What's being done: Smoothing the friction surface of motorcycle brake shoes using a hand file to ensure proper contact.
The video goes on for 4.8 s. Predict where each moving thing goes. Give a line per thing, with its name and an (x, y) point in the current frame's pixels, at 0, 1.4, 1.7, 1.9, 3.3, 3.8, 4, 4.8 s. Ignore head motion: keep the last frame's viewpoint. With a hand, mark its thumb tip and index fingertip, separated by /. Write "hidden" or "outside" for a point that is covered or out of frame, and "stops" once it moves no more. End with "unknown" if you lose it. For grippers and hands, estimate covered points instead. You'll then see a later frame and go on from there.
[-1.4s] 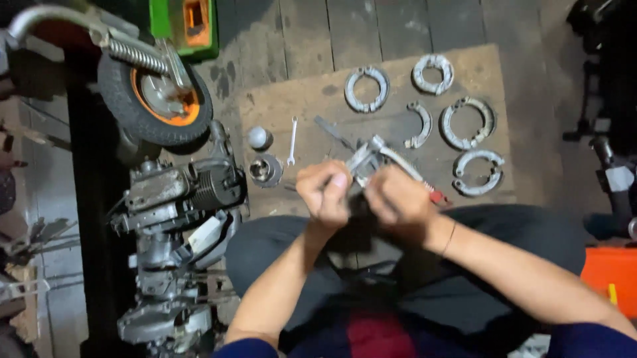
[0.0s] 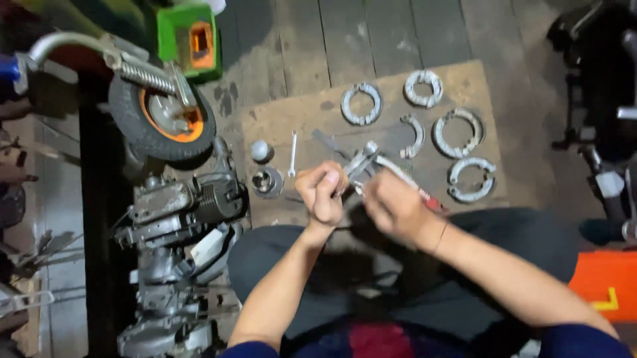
curved gray metal brake shoe: (351, 170) (355, 174) (353, 173) (353, 177) (336, 183) (338, 180) (338, 180) (336, 186)
slim dark hand file: (378, 192) (386, 176) (382, 188) (389, 180) (419, 177) (422, 162) (416, 165) (422, 168)
left hand: (337, 174)/(336, 199) (343, 174)/(341, 198) (340, 171)/(337, 196) (341, 171)/(339, 196) (299, 163)/(306, 186) (314, 171)/(318, 194) (311, 173)/(317, 196) (293, 162)/(301, 184)
right hand: (366, 195)/(371, 200) (376, 184)/(379, 190) (363, 197)/(364, 199) (374, 185)/(371, 187) (412, 156)/(412, 160) (414, 146)/(414, 157) (409, 150)/(408, 159) (413, 152)/(411, 162)

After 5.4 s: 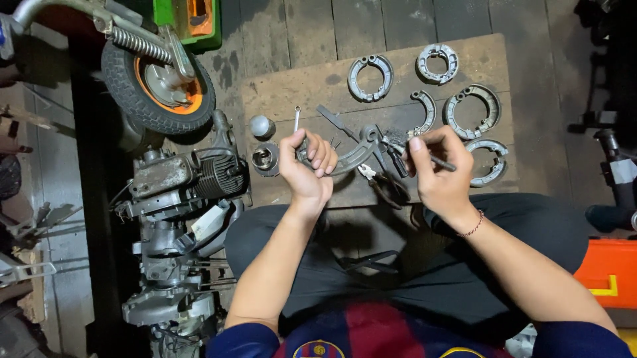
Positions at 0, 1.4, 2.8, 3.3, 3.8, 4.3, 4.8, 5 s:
curved gray metal brake shoe: (339, 167) (348, 162) (346, 165) (354, 163) (359, 164) (355, 181) (341, 167) (340, 169)
slim dark hand file: (424, 154) (399, 165) (382, 182) (390, 153) (383, 157) (388, 192) (411, 164) (408, 172)
left hand: (298, 132)/(305, 158) (310, 130)/(314, 160) (314, 134)/(320, 161) (328, 135)/(335, 163) (348, 136)/(353, 161) (357, 137)/(360, 156) (315, 118)/(316, 146) (307, 119)/(307, 148)
right hand: (414, 136)/(411, 148) (370, 172)/(369, 172) (379, 160)/(382, 167) (386, 150)/(389, 155) (381, 165)/(379, 170) (394, 179)/(392, 181) (395, 163)/(403, 157) (391, 168)/(401, 161)

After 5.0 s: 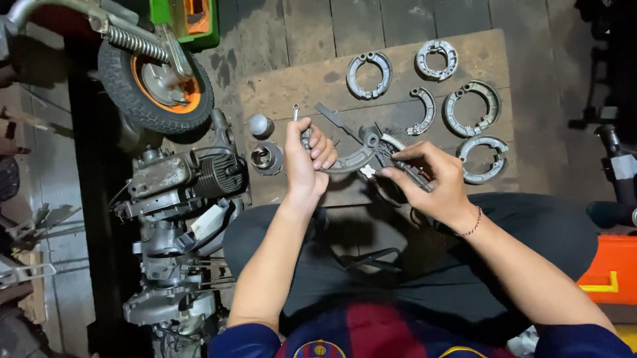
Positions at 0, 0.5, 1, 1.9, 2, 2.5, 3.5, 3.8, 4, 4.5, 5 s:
curved gray metal brake shoe: (338, 167) (340, 168) (350, 171) (365, 168) (368, 169) (357, 180) (353, 171) (365, 171) (369, 171) (376, 164) (368, 155)
slim dark hand file: (408, 170) (414, 171) (397, 173) (390, 174) (391, 178) (402, 163) (398, 179) (387, 178) (388, 180) (394, 180) (402, 158)
left hand: (305, 116)/(305, 145) (304, 118)/(305, 147) (332, 134)/(336, 163) (359, 141)/(366, 162) (361, 138)/(368, 158) (359, 124)/(362, 143) (346, 122)/(342, 148) (360, 136)/(363, 157) (364, 142)/(369, 161) (368, 143)/(372, 165) (361, 141)/(369, 164)
right hand: (391, 166)/(401, 159) (396, 162)/(400, 159) (385, 162)/(391, 164) (384, 176)/(384, 179) (384, 177)/(385, 181) (416, 138)/(417, 144) (385, 169)/(393, 175) (380, 182)/(385, 186) (377, 184)/(386, 191) (377, 172)/(390, 176) (388, 144)/(395, 147)

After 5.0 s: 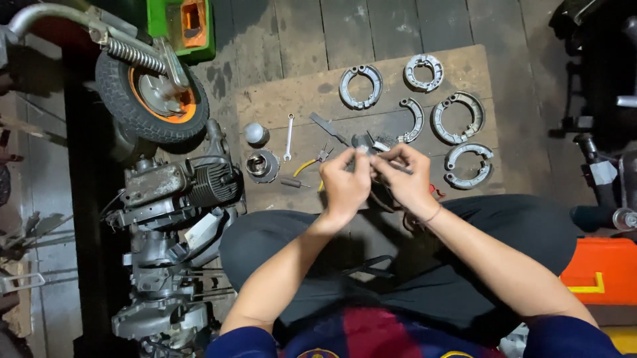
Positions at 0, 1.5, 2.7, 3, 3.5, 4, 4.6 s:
curved gray metal brake shoe: (358, 159) (356, 158) (346, 166) (336, 168) (336, 167) (339, 166) (331, 166)
slim dark hand file: (391, 162) (387, 165) (409, 156) (430, 156) (425, 157) (420, 157) (412, 160)
left hand: (352, 146)/(360, 167) (342, 137)/(347, 161) (312, 124)/(315, 150) (298, 126)/(300, 152) (296, 127)/(296, 153) (303, 130)/(307, 161) (292, 126)/(295, 153)
right hand: (377, 149)/(384, 151) (371, 160)/(381, 163) (387, 149)/(399, 151) (404, 142)/(415, 142) (399, 142)/(408, 143) (398, 146)/(408, 145) (394, 149)/(404, 150)

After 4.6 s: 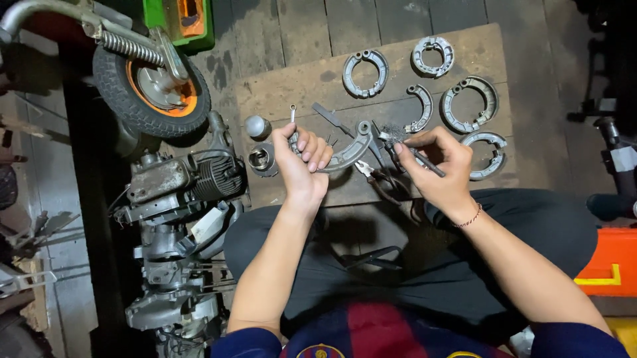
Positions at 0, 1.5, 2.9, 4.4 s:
curved gray metal brake shoe: (333, 162) (357, 174) (355, 168) (352, 165)
slim dark hand file: (419, 156) (420, 142) (422, 147) (407, 160)
left hand: (292, 121)/(295, 149) (336, 123)/(332, 153) (329, 118)/(331, 147) (326, 117)/(330, 145)
right hand: (400, 144)/(410, 145) (403, 136)/(417, 130) (403, 136)/(415, 134) (394, 145)/(403, 146)

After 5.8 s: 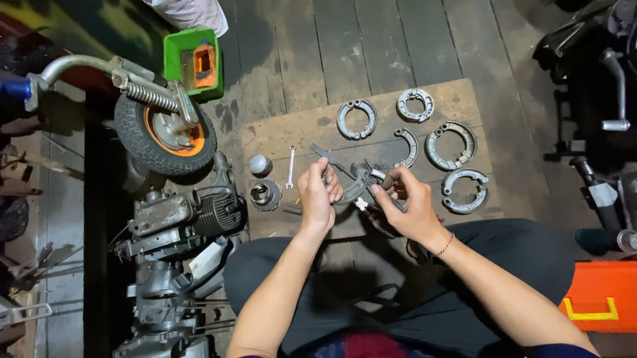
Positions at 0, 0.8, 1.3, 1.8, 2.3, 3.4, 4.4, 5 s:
slim dark hand file: (388, 196) (389, 196) (388, 197) (379, 210) (378, 207) (383, 205) (388, 194) (387, 198)
left hand: (323, 157)/(327, 181) (324, 157)/(327, 181) (323, 157)/(327, 181) (318, 158)/(324, 182) (319, 160)/(324, 184) (327, 167)/(331, 194) (314, 166)/(321, 191) (322, 171)/(326, 195)
right hand: (376, 187)/(386, 187) (375, 186)/(384, 186) (375, 186)/(383, 183) (369, 195)/(376, 194) (365, 199)/(374, 205) (368, 191)/(381, 197) (363, 194)/(377, 199) (363, 197)/(374, 199)

